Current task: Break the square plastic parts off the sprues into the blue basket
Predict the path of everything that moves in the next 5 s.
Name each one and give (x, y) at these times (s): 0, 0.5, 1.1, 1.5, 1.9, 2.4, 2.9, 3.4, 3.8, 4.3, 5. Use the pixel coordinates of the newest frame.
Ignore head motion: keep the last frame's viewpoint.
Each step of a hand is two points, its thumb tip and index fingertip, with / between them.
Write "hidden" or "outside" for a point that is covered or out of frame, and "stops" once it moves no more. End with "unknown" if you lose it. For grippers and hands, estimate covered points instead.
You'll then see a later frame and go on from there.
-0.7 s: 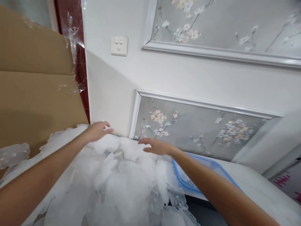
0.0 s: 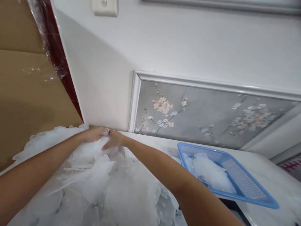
heap of translucent plastic parts: (96, 179) (75, 194) (95, 182) stops
left hand: (105, 131)/(105, 131) (133, 188)/(137, 172) outside outside outside outside outside outside outside outside (217, 224)/outside
right hand: (102, 151)/(106, 134) (149, 178)/(139, 160) outside/(200, 223) outside outside outside outside outside outside (281, 225)/outside outside

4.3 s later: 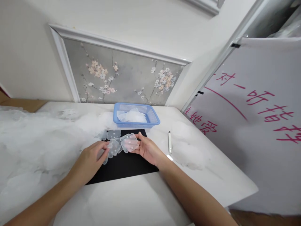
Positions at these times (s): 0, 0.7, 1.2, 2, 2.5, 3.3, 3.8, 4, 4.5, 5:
translucent square plastic part: (129, 143) (135, 148) (132, 150) (140, 152) (141, 152) hidden hidden hidden hidden hidden
translucent square plastic part: (113, 148) (114, 155) (115, 155) (129, 141) (129, 143) (140, 143) hidden hidden hidden hidden
translucent square plastic part: hidden hidden hidden (115, 147) (109, 151) (113, 151) (114, 152) (115, 153) (126, 151) (128, 147)
stack of translucent plastic parts: hidden hidden hidden hidden hidden hidden (136, 152) (132, 157) (143, 155) (144, 153)
left hand: (109, 149)/(109, 151) (104, 139)/(115, 143) (103, 139)/(116, 142) (116, 156)/(114, 157) (107, 143)/(103, 148) (104, 138)/(113, 141) (103, 139)/(115, 141) (103, 139)/(116, 141) (115, 157)/(117, 150) (116, 157)/(118, 153)
right hand: (138, 131)/(131, 137) (135, 138)/(141, 142) (131, 159)/(121, 139) (134, 143)/(132, 140) (136, 144)/(131, 141) (138, 137)/(140, 140) (130, 152)/(122, 144) (127, 159)/(118, 147) (131, 145)/(131, 144) (135, 142)/(132, 139)

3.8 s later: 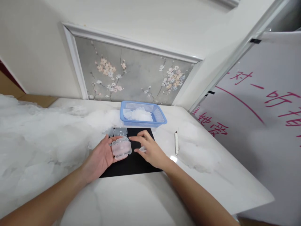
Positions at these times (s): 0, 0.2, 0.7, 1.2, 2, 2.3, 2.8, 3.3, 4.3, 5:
translucent square plastic part: (121, 148) (121, 149) (133, 148) (134, 144) hidden hidden hidden hidden hidden hidden
translucent square plastic part: hidden hidden (122, 145) (120, 145) (122, 146) (123, 147) (123, 148) (129, 149) hidden hidden
stack of translucent plastic parts: (142, 149) (138, 153) (149, 153) (151, 151) (146, 151) (143, 150) (142, 150) (146, 160) (146, 150) (140, 155)
left hand: (111, 134)/(122, 137) (111, 134)/(123, 138) (121, 153)/(123, 146) (122, 153)/(124, 149) (118, 141)/(121, 139) (112, 135)/(124, 138) (113, 135)/(125, 139) (118, 142)/(120, 135) (121, 142)/(122, 142) (113, 156)/(122, 139)
right hand: (137, 149)/(129, 140) (133, 155)/(124, 144) (138, 142)/(138, 141) (142, 140)/(139, 137) (137, 147)/(136, 141) (135, 153)/(130, 138) (135, 153)/(129, 138) (134, 146)/(134, 147) (142, 134)/(141, 139) (135, 152)/(127, 139)

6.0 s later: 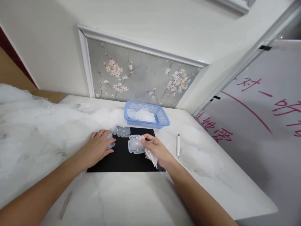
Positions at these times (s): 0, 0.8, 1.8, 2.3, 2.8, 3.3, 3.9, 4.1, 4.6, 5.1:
translucent square plastic part: (110, 141) (121, 145) (134, 145) hidden hidden hidden hidden hidden hidden hidden
translucent square plastic part: hidden hidden (116, 153) (121, 146) (122, 147) (134, 146) (136, 141) (135, 142) hidden hidden
translucent square plastic part: hidden hidden hidden hidden hidden (107, 146) (114, 138) (116, 140) (121, 145) (134, 138)
stack of translucent plastic parts: (151, 156) (146, 154) (150, 157) (148, 152) (136, 152) (149, 158) (150, 155) (150, 155) (140, 154) (150, 155)
left hand: (111, 147)/(116, 142) (119, 134)/(123, 136) (116, 161)/(122, 148) (118, 135)/(119, 138) (115, 131)/(124, 136) (107, 149)/(108, 148) (117, 136)/(113, 140) (114, 131)/(113, 135) (115, 131)/(121, 135) (107, 143)/(111, 141)
right hand: (140, 139)/(141, 141) (136, 146)/(148, 148) (140, 139)/(138, 138) (143, 135)/(145, 143) (133, 153)/(126, 145) (139, 145)/(138, 140) (142, 140)/(146, 141) (142, 139)/(146, 142) (133, 149)/(133, 145) (140, 138)/(141, 141)

